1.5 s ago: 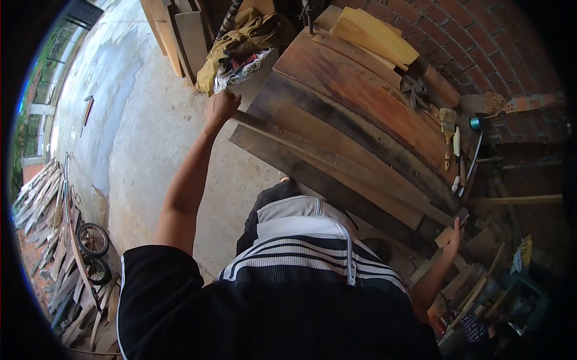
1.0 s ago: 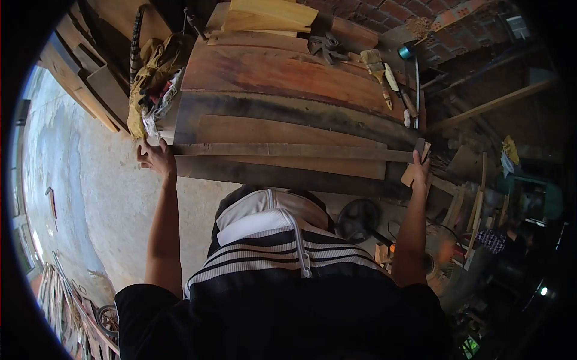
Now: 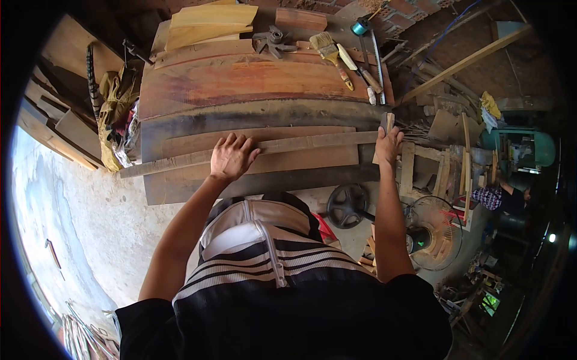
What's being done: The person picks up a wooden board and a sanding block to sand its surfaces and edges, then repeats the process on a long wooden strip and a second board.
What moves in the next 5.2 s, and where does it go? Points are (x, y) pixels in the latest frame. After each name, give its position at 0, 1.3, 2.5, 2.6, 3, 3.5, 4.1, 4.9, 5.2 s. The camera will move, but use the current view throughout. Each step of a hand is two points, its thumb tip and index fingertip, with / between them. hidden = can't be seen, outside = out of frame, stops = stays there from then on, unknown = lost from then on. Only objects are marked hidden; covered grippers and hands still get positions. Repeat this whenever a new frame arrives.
long narrow wooden board: (266, 148) (259, 150) (247, 147) (248, 147) (215, 154) (193, 148) (216, 155) (248, 151) (269, 152)
wooden sanding block with sandpaper: (389, 126) (388, 133) (383, 133) (367, 134) (264, 149) (134, 169) (246, 156) (233, 156) (227, 151)
left hand: (255, 151)/(251, 142) (259, 153)/(246, 148) (120, 170)/(120, 169) (121, 171)/(121, 169) (123, 172)/(124, 169) (112, 174)/(125, 170) (124, 170)/(126, 169) (128, 162)/(128, 171) (133, 159)/(118, 172)
right hand: (380, 127)/(394, 129) (382, 137)/(395, 132) (384, 139)/(382, 126) (369, 139)/(365, 125) (270, 155)/(255, 139) (138, 174)/(126, 163) (250, 162)/(236, 147) (236, 165)/(222, 148) (222, 162)/(214, 144)

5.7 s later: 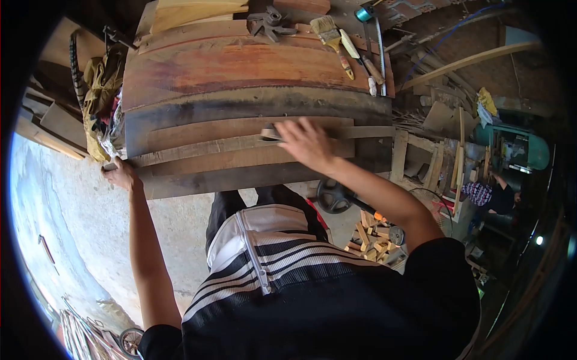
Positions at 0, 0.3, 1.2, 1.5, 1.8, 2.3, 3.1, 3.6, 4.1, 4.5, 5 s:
long narrow wooden board: (257, 140) (258, 141) (260, 139) (261, 145) (262, 153) (260, 135) (255, 133) (256, 134) (243, 131) stops
wooden sanding block with sandpaper: (284, 135) (296, 135) (401, 139) (398, 149) (390, 162) (394, 143) (379, 136) (334, 124) (354, 107) (268, 139) (263, 141)
left hand: (116, 154)/(102, 168) (113, 154)/(100, 169) (114, 154)/(101, 168) (113, 166)/(110, 171) (117, 175)/(121, 178) (109, 157)/(114, 165) (111, 154)/(102, 156) (221, 157)/(207, 122) (260, 144)/(238, 112) (250, 109)/(248, 116) (245, 118)/(255, 123)
right hand: (283, 147)/(281, 125) (295, 147)/(293, 127) (401, 123)/(406, 125) (404, 135)/(394, 143) (401, 148)/(390, 152) (401, 128)/(403, 129) (379, 120)/(391, 120) (330, 130)/(341, 117) (352, 111)/(363, 99) (282, 163)/(288, 129) (278, 160)/(287, 122)

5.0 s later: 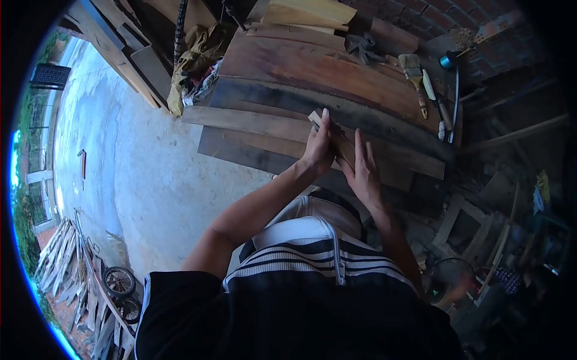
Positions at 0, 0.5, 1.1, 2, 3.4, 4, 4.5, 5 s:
long narrow wooden board: (311, 132) (311, 132) (311, 132) (329, 142) (311, 130) (290, 131) (296, 123) (295, 119)
wooden sanding block with sandpaper: (334, 138) (342, 133) (342, 141) (412, 155) (420, 169) (218, 111) (235, 118) (211, 117)
left hand: (326, 111)/(332, 121) (330, 128)/(347, 129) (339, 145)/(344, 138) (296, 112)/(290, 113) (182, 126)/(173, 122) (177, 118)/(185, 114) (185, 122)/(185, 115) (169, 118)/(184, 116)
right hand: (341, 160)/(360, 129) (339, 156)/(357, 128) (342, 160)/(352, 149) (408, 172)/(424, 160) (426, 179)/(428, 161) (228, 122)/(220, 103) (243, 126)/(232, 106) (219, 126)/(208, 107)

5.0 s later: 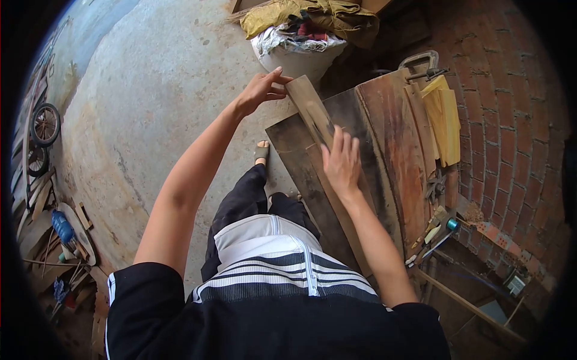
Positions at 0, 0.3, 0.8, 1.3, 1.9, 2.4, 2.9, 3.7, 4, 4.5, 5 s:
long narrow wooden board: (350, 171) (349, 173) (342, 170) (340, 177) (341, 173) (340, 189) (338, 191) (338, 201) (347, 210) (349, 201) (343, 188)
wooden sanding block with sandpaper: (328, 133) (321, 124) (340, 179) (338, 137) (322, 110) (387, 273) (390, 285) (391, 288) (395, 293) (387, 284) (375, 250)
left hand: (279, 67)/(291, 79) (274, 48)/(291, 79) (289, 50)/(292, 74) (292, 81)/(291, 78) (289, 86)/(292, 75) (285, 99)/(313, 77) (288, 72)/(287, 74) (300, 70)/(286, 85) (295, 81)/(285, 72) (312, 108)/(297, 82) (290, 100)/(294, 82)
right hand: (324, 147)/(338, 126) (314, 139)/(328, 116) (337, 195)/(354, 175) (335, 154)/(351, 135) (319, 123)/(336, 107) (384, 272)/(385, 277) (393, 287)/(389, 282) (394, 292)/(392, 288) (391, 297)/(400, 295) (383, 292)/(393, 284) (372, 257)/(383, 247)

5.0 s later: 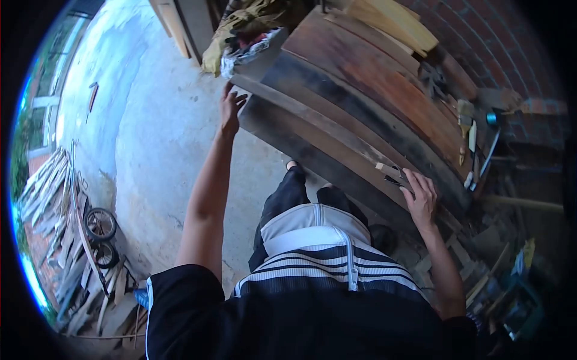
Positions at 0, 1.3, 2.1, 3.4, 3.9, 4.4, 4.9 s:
long narrow wooden board: (347, 139) (352, 144) (360, 155) (355, 156) (359, 157) (380, 161) (373, 141)
wooden sanding block with sandpaper: (397, 177) (247, 77) (408, 182) (461, 216) (452, 208) (455, 242) (464, 215)
left hand: (234, 92)/(232, 79) (228, 95)/(226, 82) (259, 75)/(226, 87) (255, 73)/(224, 81) (257, 75)/(226, 82) (237, 74)/(215, 85) (256, 58)/(242, 61)
right hand: (401, 188)/(402, 168) (240, 84)/(238, 72) (403, 191)/(411, 173) (457, 226)/(468, 218) (448, 219)/(460, 210) (464, 245)/(461, 235) (469, 211)/(466, 213)

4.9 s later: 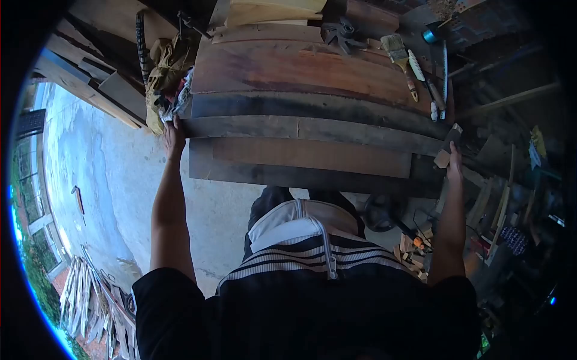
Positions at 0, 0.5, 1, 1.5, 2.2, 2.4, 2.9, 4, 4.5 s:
long narrow wooden board: (311, 129) (316, 132) (325, 130) (327, 130) (325, 129) (325, 128) (305, 124) (257, 125) (265, 129)
wooden sanding block with sandpaper: (449, 146) (405, 136) (424, 138) (360, 138) (439, 140) (426, 139) (425, 144) (181, 126) (204, 131)
left hand: (175, 115)/(169, 122) (175, 119)/(170, 121) (241, 138)/(231, 111) (251, 132)/(236, 108) unknown
right hand: (452, 140)/(451, 143) (408, 146)/(410, 131) (426, 148)/(431, 135) (365, 142)/(362, 131) (440, 151)/(446, 139) (428, 150)/(434, 137) (426, 154)/(429, 138) (187, 131)/(178, 119) (213, 139)/(203, 124)

